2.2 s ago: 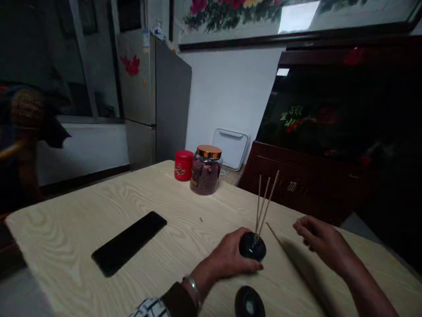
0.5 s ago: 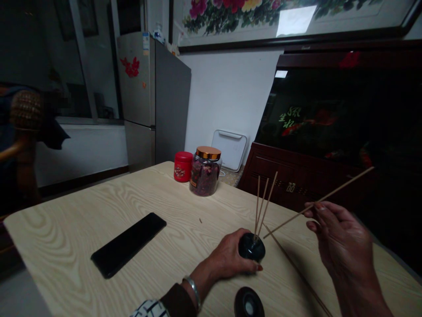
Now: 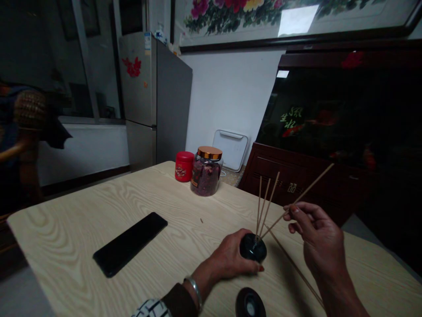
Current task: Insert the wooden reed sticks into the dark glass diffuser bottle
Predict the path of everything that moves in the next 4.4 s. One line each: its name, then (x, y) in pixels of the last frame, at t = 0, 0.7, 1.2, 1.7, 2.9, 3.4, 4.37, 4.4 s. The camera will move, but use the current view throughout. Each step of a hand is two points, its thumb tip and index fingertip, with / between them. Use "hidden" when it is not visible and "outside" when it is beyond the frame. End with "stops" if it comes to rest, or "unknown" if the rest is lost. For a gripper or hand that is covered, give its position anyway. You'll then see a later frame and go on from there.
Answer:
wooden reed stick: (295, 203) (271, 208) (286, 205) (274, 208) stops
wooden reed stick: hidden hidden hidden hidden (289, 258) (295, 240) (294, 205) (292, 206)
right hand: (291, 207)/(294, 208) (266, 215)/(269, 218) (281, 209)/(284, 211) (269, 213)/(272, 216) (293, 256)/(290, 256) (294, 237)/(296, 243) (291, 207)/(293, 209) (289, 208)/(291, 210)

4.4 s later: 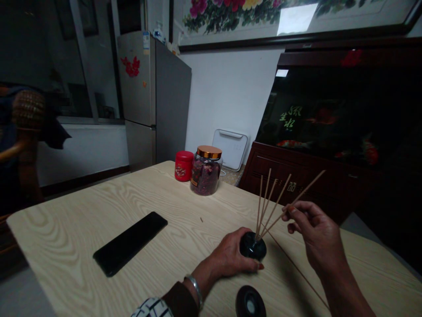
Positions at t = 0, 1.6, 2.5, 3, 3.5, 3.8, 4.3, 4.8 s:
dark glass diffuser bottle: (253, 247) (253, 247) (253, 247) (254, 246) (253, 247) (253, 247) (254, 244) (262, 228)
wooden reed stick: (297, 268) hidden (308, 199) (291, 199) (277, 201) (269, 203) hidden hidden
bunch of wooden reed sticks: hidden hidden hidden hidden hidden hidden (265, 203) (275, 188)
left hand: (264, 272)/(256, 240) (264, 273)/(256, 240) (265, 274)/(256, 240) (266, 273)/(257, 240) (266, 272)/(258, 240) (266, 273)/(257, 240) (265, 273)/(252, 223) (257, 256)/(245, 218)

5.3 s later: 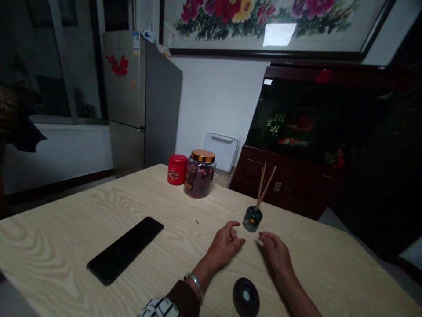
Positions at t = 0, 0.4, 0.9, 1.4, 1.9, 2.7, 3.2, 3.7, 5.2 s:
dark glass diffuser bottle: (252, 219) (252, 219) (252, 219) (252, 219) (256, 219) (252, 245) (250, 247) stops
round dark bottle cap: (246, 297) (246, 297) (246, 297) (246, 297) (246, 297) (246, 297) (246, 297) (245, 297) (255, 230)
bunch of wooden reed sticks: (263, 187) (263, 187) (263, 187) (263, 187) (266, 186) (322, 198) (293, 266) (303, 272) (303, 272)
left hand: (244, 242)/(241, 226) (250, 230)/(250, 197) (255, 215)/(249, 162) (255, 220)/(251, 172) (244, 230)/(241, 219) (256, 261)/(254, 234) stops
right hand: (260, 233)/(261, 232) (308, 231)/(303, 202) (389, 242)/(352, 174) (375, 252)/(345, 188) (258, 215)/(263, 206) (295, 201)/(284, 209) (298, 274)/(292, 270) outside/(242, 279) (265, 235)/(270, 216)

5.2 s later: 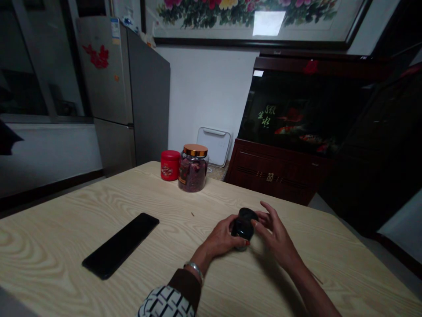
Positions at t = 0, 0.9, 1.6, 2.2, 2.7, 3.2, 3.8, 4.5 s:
dark glass diffuser bottle: (242, 232) (243, 232) (242, 232) (246, 231) (252, 236) (252, 236) (252, 236) (246, 229)
round dark bottle cap: (248, 217) (248, 220) (248, 218) (249, 219) (256, 220) (256, 220) (256, 220) (247, 216)
left hand: (249, 246)/(247, 219) (249, 246)/(247, 220) (249, 245)/(248, 221) (243, 248)/(248, 220) (228, 207)/(217, 215) (253, 156)/(243, 188) (242, 167)/(237, 196) (256, 246)/(253, 226)
right hand: (257, 220)/(262, 203) (278, 213)/(273, 205) (247, 224)/(249, 209) (243, 231)/(244, 218) (280, 212)/(283, 229) (354, 168)/(326, 204) (327, 177)/(312, 211) (241, 219)/(248, 215)

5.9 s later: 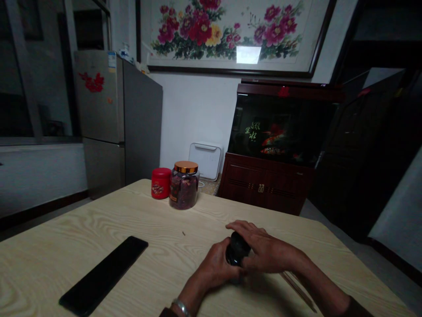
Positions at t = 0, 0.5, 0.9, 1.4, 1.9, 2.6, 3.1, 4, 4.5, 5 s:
round dark bottle cap: (239, 240) (250, 223) (245, 306) (233, 309) stops
wooden reed stick: hidden hidden hidden hidden (272, 255) (272, 237) (271, 206) (248, 214) (241, 214) (241, 214)
left hand: (244, 275)/(241, 247) (245, 277)/(240, 246) (245, 275)/(240, 246) (245, 273)/(236, 239) (246, 272)/(238, 246) (246, 273)/(238, 245) (246, 268)/(239, 242) stops
right hand: (240, 265)/(227, 228) (248, 237)/(247, 215) outside/(249, 293) (268, 261)/(265, 260) (271, 256)/(270, 259) (272, 237)/(272, 239) (268, 207)/(269, 207) (245, 223)/(246, 225) (269, 231)/(267, 234) (275, 249)/(273, 252)

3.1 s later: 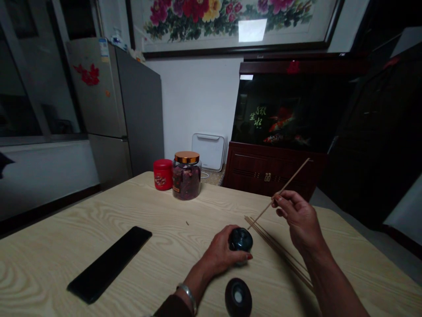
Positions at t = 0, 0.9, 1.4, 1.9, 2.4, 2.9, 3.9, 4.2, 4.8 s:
wooden reed stick: (279, 195) (253, 204) (245, 204) stops
wooden reed stick: hidden hidden hidden (281, 245) (281, 215) (272, 197) (253, 204) stops
right hand: (276, 196)/(277, 196) (250, 213)/(251, 215) (276, 221)/(274, 224) (283, 240)/(282, 242) (281, 207)/(280, 204) (269, 200)/(270, 198) (269, 232)/(269, 235) (270, 238)/(269, 239) (271, 237)/(271, 240)

